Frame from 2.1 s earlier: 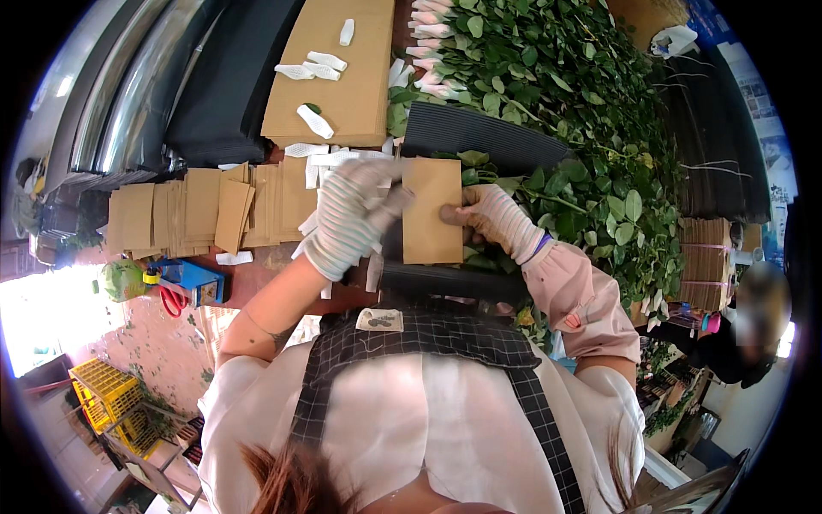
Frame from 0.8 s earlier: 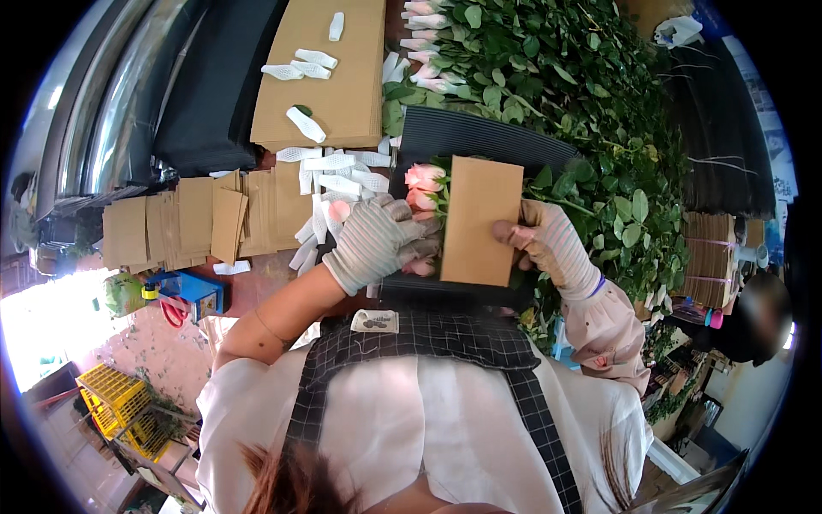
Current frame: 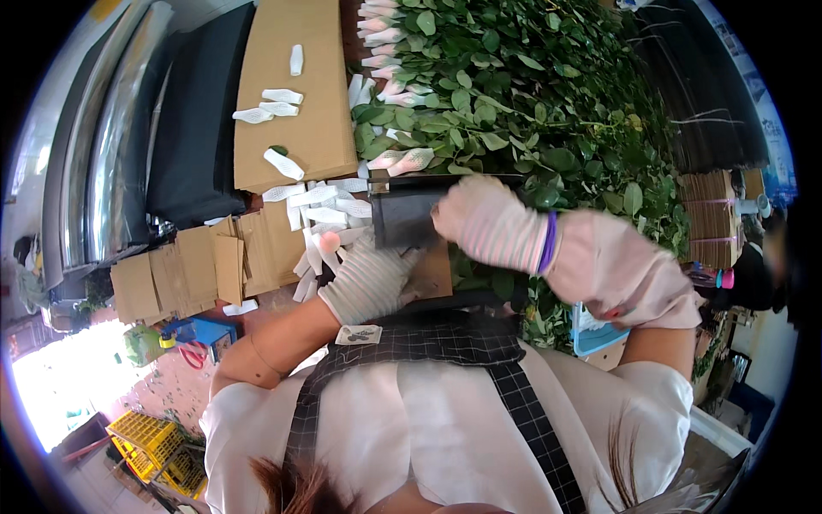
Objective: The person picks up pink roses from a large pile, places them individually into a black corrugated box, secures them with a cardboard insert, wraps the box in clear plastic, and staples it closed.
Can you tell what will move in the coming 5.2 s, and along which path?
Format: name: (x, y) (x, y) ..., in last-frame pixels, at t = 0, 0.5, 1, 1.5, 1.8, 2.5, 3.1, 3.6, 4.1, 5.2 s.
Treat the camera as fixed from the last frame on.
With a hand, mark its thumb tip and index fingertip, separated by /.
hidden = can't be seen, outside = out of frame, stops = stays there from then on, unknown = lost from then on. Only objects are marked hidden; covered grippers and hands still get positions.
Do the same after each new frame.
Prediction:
black corrugated wrap with clear plastic: (417, 216) (462, 221) (469, 214) (433, 200) (454, 248) (460, 240) (437, 244) (440, 240) (444, 242) (434, 239)
black stapler: hidden hidden hidden hidden hidden hidden hidden (304, 275) (272, 286) (398, 249)
left hand: (423, 287)/(424, 241) (427, 273)/(466, 201) (413, 265)/(454, 206) (383, 222)/(399, 204) (434, 238)/(424, 213) (439, 241)/(422, 220) (380, 274)/(343, 242) (321, 293)/(280, 261) (272, 292)/(293, 276) (374, 285)/(375, 246)
right hand: (456, 225)/(449, 209) (500, 230)/(499, 225) (425, 300)/(425, 272) (427, 262)/(435, 253) (462, 224)/(476, 220) (549, 256)/(545, 246) (465, 230)/(474, 225) (464, 223)/(474, 219) (468, 224)/(480, 217) (461, 227)/(456, 196)

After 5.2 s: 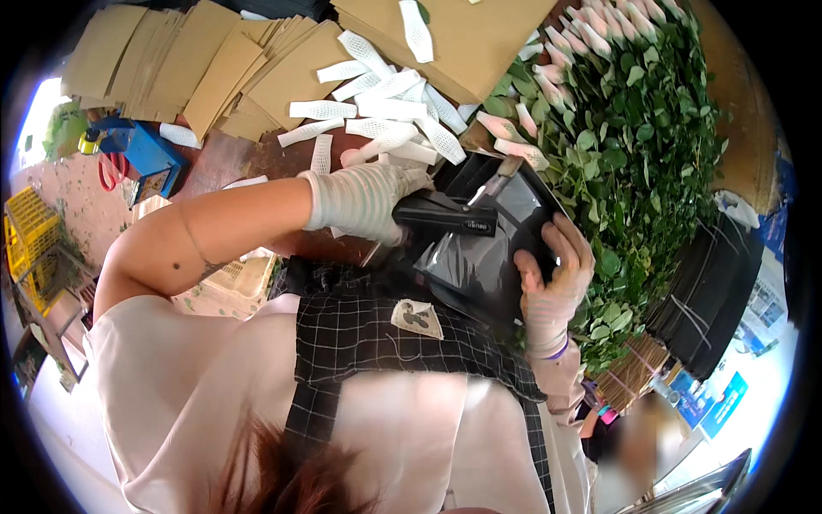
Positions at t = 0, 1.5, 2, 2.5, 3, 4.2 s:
black corrugated wrap with clear plastic: (495, 242) (496, 231) (493, 230) (487, 229) (561, 306) (475, 256)
black stapler: (443, 215) (371, 247) (377, 248) (383, 224) (532, 365) (564, 301)
left hand: (393, 231)/(416, 188) (331, 235)/(372, 201) (334, 223)/(379, 204) (350, 211)/(378, 183) (491, 394)/(551, 301) (534, 263)/(559, 270)
right hand: (523, 251)/(550, 230) (540, 249)/(557, 228) (534, 247)/(553, 225) (509, 262)/(558, 231) (454, 359)/(554, 289) (533, 319)/(570, 298)

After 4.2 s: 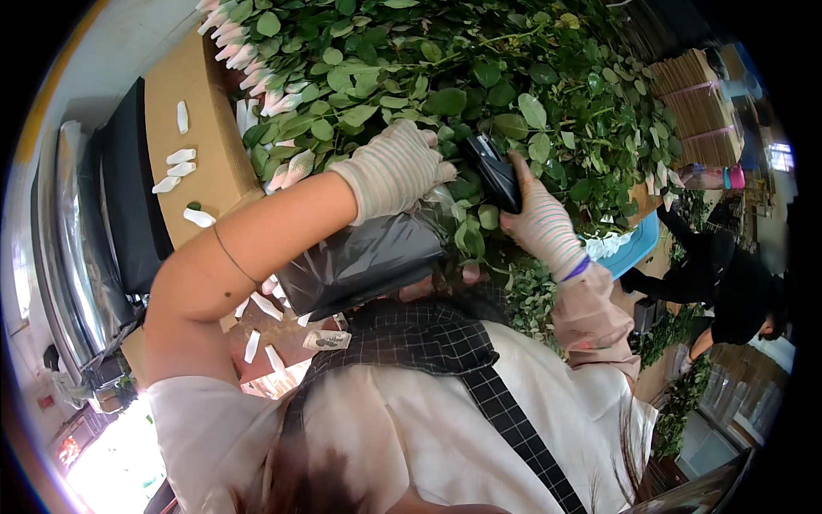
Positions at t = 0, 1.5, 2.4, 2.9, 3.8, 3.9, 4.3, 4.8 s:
black corrugated wrap with clear plastic: (360, 254) (352, 251) (343, 227) stops
black stapler: (493, 173) (425, 220) (273, 306) (289, 288) stops
left hand: (418, 194)/(446, 165) (418, 194)/(439, 178) (297, 311)/(306, 297) (288, 342)/(275, 340) (227, 362)/(234, 359) (241, 355)/(246, 358) (231, 182)/(245, 177) (400, 151)/(397, 144)
right hand: (506, 217)/(517, 156) (468, 243)/(472, 219) (388, 196)/(371, 179) (240, 357)/(232, 352) (349, 369)/(341, 374) (346, 369)/(335, 375) (482, 381)/(467, 371) (524, 315)/(490, 301)

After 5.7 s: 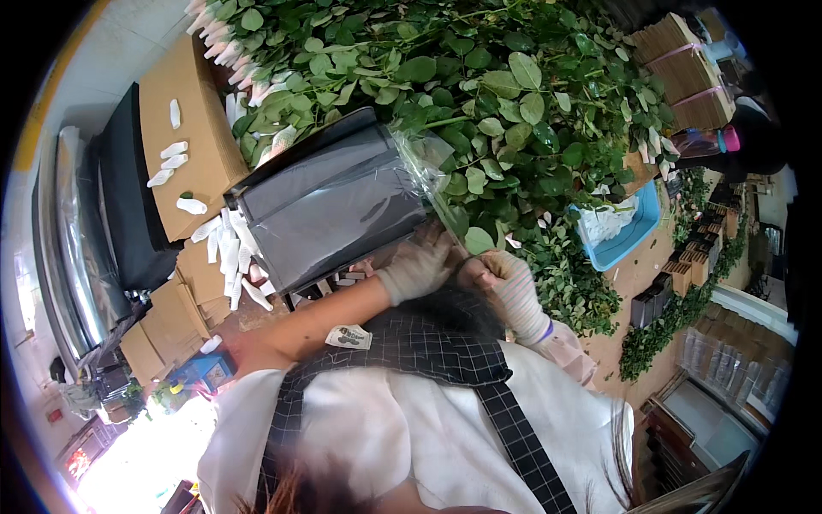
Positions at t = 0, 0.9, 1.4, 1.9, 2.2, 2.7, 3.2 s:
left hand: (449, 264)/(454, 229) (349, 285)/(360, 277) (352, 291)/(362, 281) (328, 354)/(320, 339) (342, 366)/(332, 357) (339, 369)/(332, 361) (307, 342)/(305, 330)
right hand: (473, 271)/(466, 275) (417, 205)/(413, 195) (457, 238)/(467, 236) (229, 366)/(217, 362) (213, 354)/(212, 354) (262, 373)/(263, 371) (297, 193)/(287, 198)

